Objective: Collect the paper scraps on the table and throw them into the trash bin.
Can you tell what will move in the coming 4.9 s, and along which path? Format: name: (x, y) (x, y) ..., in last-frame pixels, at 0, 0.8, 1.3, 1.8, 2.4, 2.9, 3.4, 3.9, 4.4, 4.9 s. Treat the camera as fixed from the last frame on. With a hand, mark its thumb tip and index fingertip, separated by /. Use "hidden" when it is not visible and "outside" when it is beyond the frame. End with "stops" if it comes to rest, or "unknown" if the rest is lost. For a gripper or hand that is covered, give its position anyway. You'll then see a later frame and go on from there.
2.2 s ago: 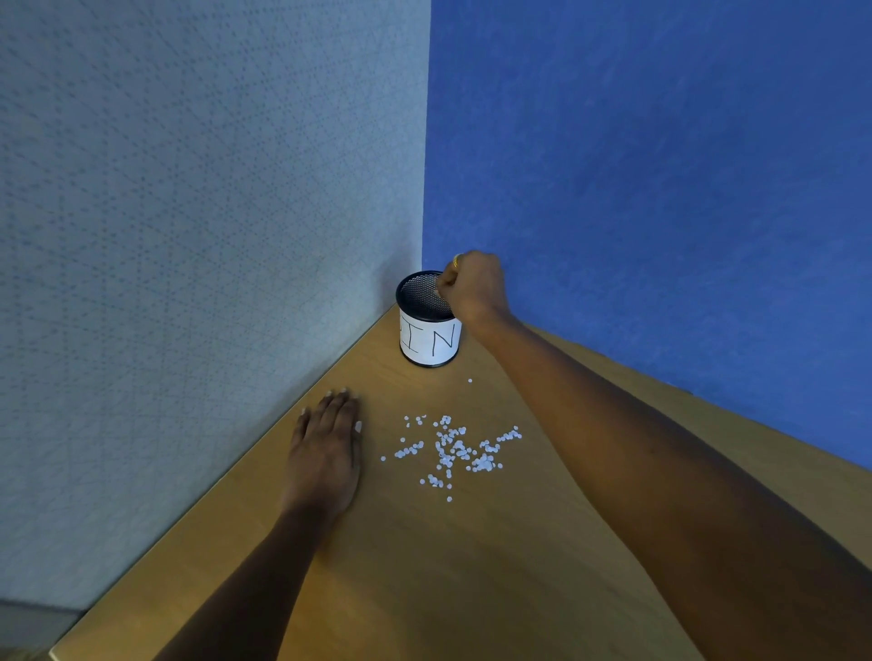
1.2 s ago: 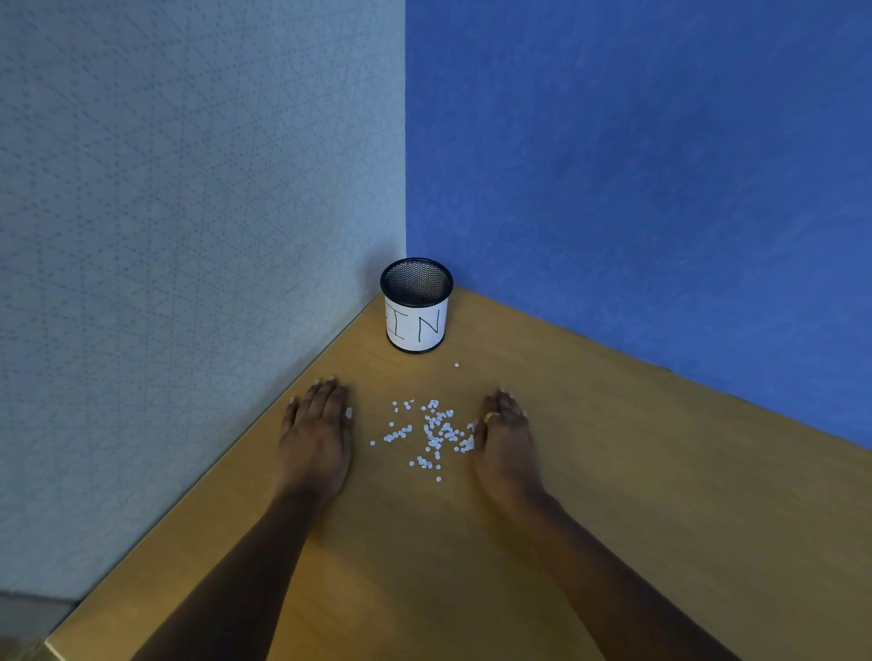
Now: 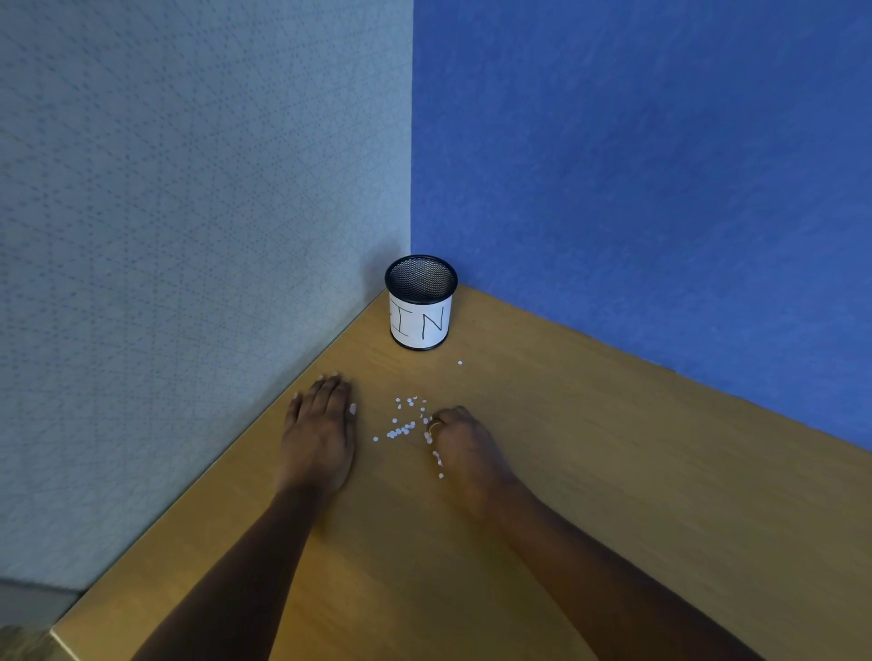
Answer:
small white paper scraps: (429, 432) (436, 430) (436, 430) (436, 430) (421, 415) (416, 413) (437, 421) (441, 421) (436, 417) (428, 405)
right hand: (445, 449)/(428, 424) (438, 299)/(437, 291) (437, 265)/(424, 260) (454, 277)/(433, 272) (395, 442)/(378, 434) (425, 448)/(413, 438) (440, 468)/(427, 463) (467, 435)/(474, 412) (419, 441)/(446, 401) (433, 407)/(434, 379)

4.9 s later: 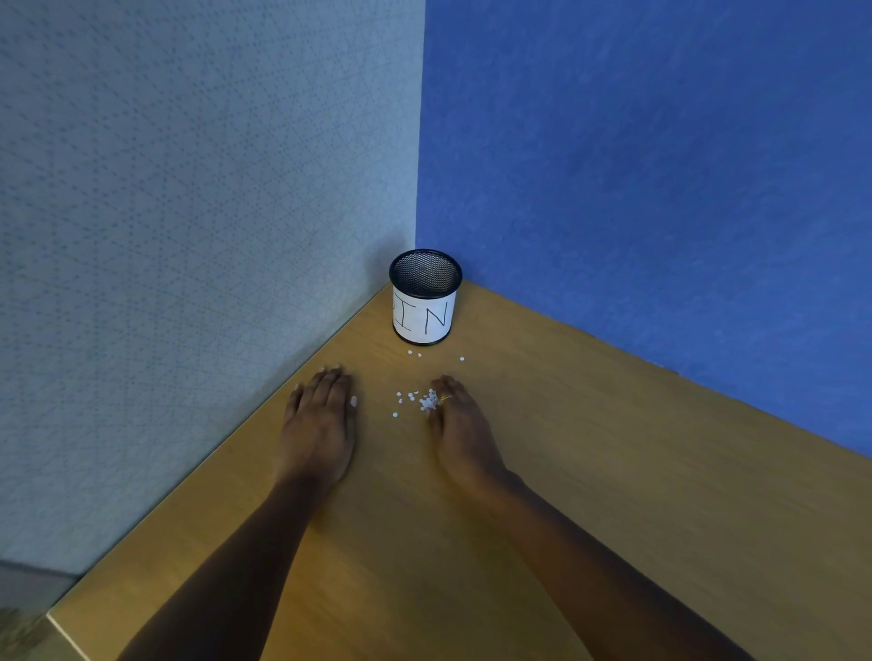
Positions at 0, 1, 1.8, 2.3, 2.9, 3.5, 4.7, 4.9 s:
small white paper scraps: (429, 401) (436, 414) (436, 266) (437, 411) (437, 411) (434, 414) (406, 409) (399, 412)
right hand: (434, 402)/(436, 374) (450, 409)/(435, 400) (436, 263)/(438, 257) (444, 263)/(433, 261) (447, 291)/(442, 285) (443, 413)/(433, 389) (391, 419)/(409, 378) (392, 420)/(383, 384)

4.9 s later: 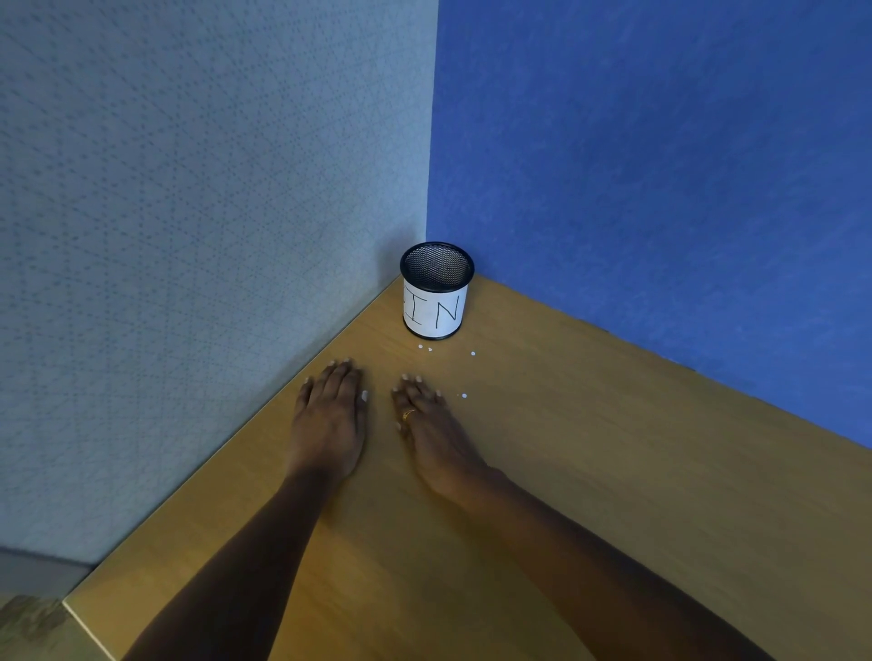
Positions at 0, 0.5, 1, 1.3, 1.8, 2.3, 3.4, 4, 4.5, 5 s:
small white paper scraps: (409, 406) (425, 413) (433, 415) (441, 395) (448, 259) (436, 412) (431, 408) (438, 402) (439, 400) (440, 386)
right hand: (402, 414)/(393, 378) (433, 418)/(422, 402) (443, 406)/(433, 407) (448, 387)/(440, 382) (451, 258)/(451, 252) (449, 260)/(441, 255) (424, 431)/(415, 420) (444, 479)/(426, 423) (474, 432)/(455, 378) (435, 441)/(425, 385)

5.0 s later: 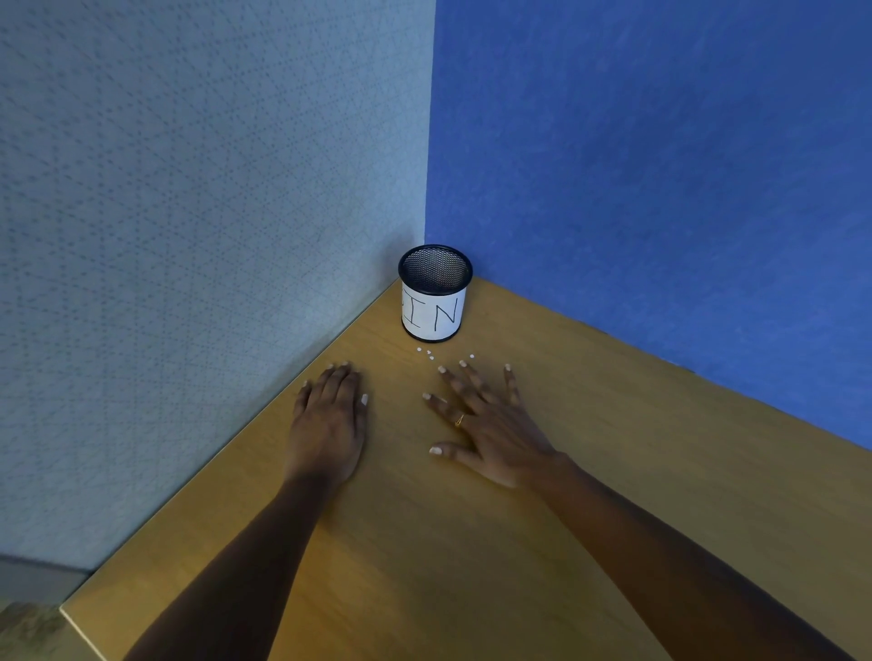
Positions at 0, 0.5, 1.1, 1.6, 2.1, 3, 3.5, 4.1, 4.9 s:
small white paper scraps: (439, 388) hidden hidden (461, 387) (463, 387) hidden hidden (461, 390) (461, 390)
right hand: (434, 444)/(424, 388) (384, 405)/(403, 348) (421, 409)/(453, 354) (463, 377)/(465, 350) (484, 393)/(481, 373) (461, 396)/(453, 364) (467, 389)/(450, 385) (475, 363)/(470, 355) (456, 259)/(448, 254)

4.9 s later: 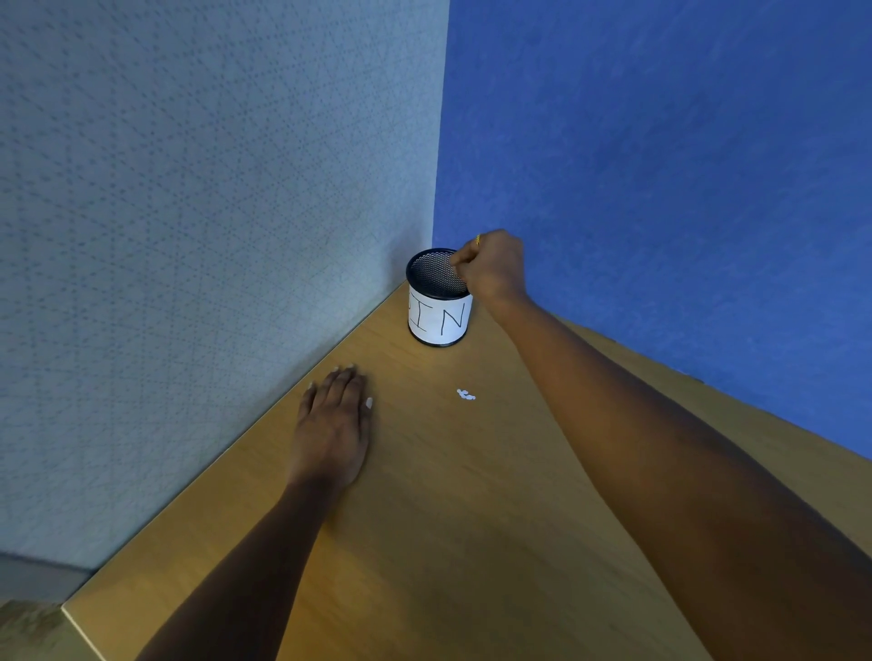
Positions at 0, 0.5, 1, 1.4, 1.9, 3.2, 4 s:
small white paper scraps: (466, 395) (466, 395) (466, 395) (459, 393) hidden hidden (459, 269)
right hand: (464, 263)/(456, 258) (471, 285)/(456, 281) (495, 395)/(479, 375) (477, 393)/(467, 355) (461, 397)/(452, 377) (467, 391)/(459, 393) (457, 274)/(457, 268)

